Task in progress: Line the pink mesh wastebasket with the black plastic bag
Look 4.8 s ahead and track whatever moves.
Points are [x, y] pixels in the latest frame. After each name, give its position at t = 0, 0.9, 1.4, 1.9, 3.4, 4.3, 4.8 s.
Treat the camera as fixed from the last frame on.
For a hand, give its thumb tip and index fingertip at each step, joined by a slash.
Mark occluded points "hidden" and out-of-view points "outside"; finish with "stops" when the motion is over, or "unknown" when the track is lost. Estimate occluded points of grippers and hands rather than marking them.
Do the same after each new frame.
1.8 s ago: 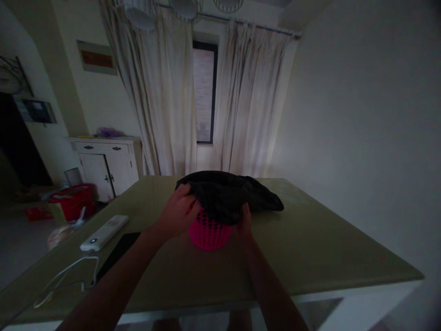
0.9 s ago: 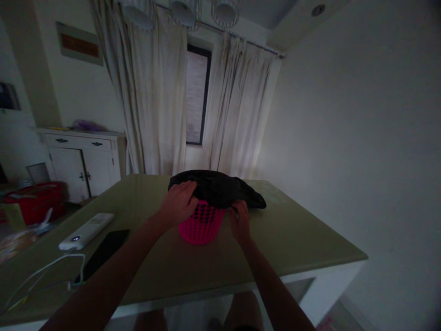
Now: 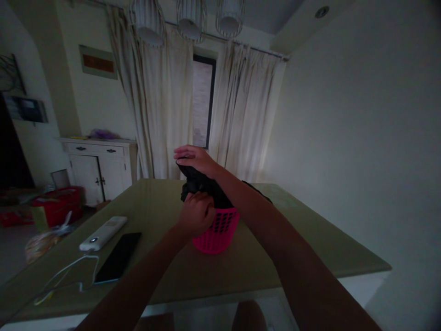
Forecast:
black plastic bag: [205, 188] [216, 185] [217, 186] [214, 194] [222, 185] [215, 190] [214, 189]
left hand: [210, 205]/[211, 211] [183, 184]/[180, 174] [197, 159]/[189, 155] [210, 178]/[205, 166] [222, 181]/[217, 179] [212, 159]/[216, 166] [213, 174]/[215, 168]
right hand: [176, 161]/[174, 153] [263, 159]/[262, 152] [231, 168]/[227, 153] [202, 183]/[203, 183] [241, 167]/[238, 158] [205, 173]/[209, 177] [208, 181]/[211, 182]

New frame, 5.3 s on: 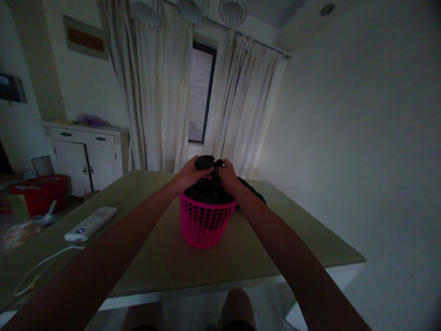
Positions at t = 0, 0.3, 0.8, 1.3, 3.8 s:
black plastic bag: [209, 186] [209, 186] [206, 185] [206, 185] [272, 220]
black plastic bag: [254, 193] [254, 193] [254, 193] [254, 193] [244, 188]
left hand: [213, 168]/[207, 164] [203, 172]/[205, 166] [205, 163]/[199, 164] [193, 159]/[190, 170] [171, 206]/[177, 210]
right hand: [213, 167]/[212, 164] [209, 175]/[208, 175] [201, 183]/[203, 178] [218, 177]/[211, 174] [249, 193]/[257, 189]

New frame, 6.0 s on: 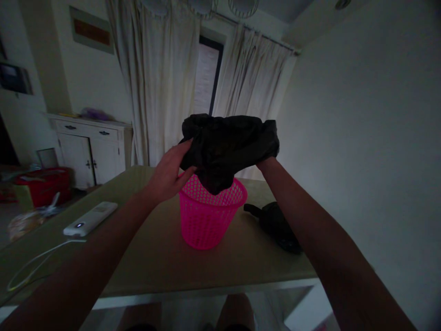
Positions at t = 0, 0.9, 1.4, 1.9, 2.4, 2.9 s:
black plastic bag: [227, 147] [223, 183] [222, 182] [218, 189] [211, 192] [210, 192]
left hand: [195, 168]/[195, 141] [226, 201]/[216, 190] [196, 176]/[196, 166] [187, 198]/[188, 196] [177, 200]/[176, 180] [182, 188]/[175, 184]
right hand: [254, 127]/[247, 133] [249, 165]/[250, 176] [267, 178]/[266, 187] [250, 215]/[256, 217] [251, 199]/[250, 212] [243, 181]/[241, 183]

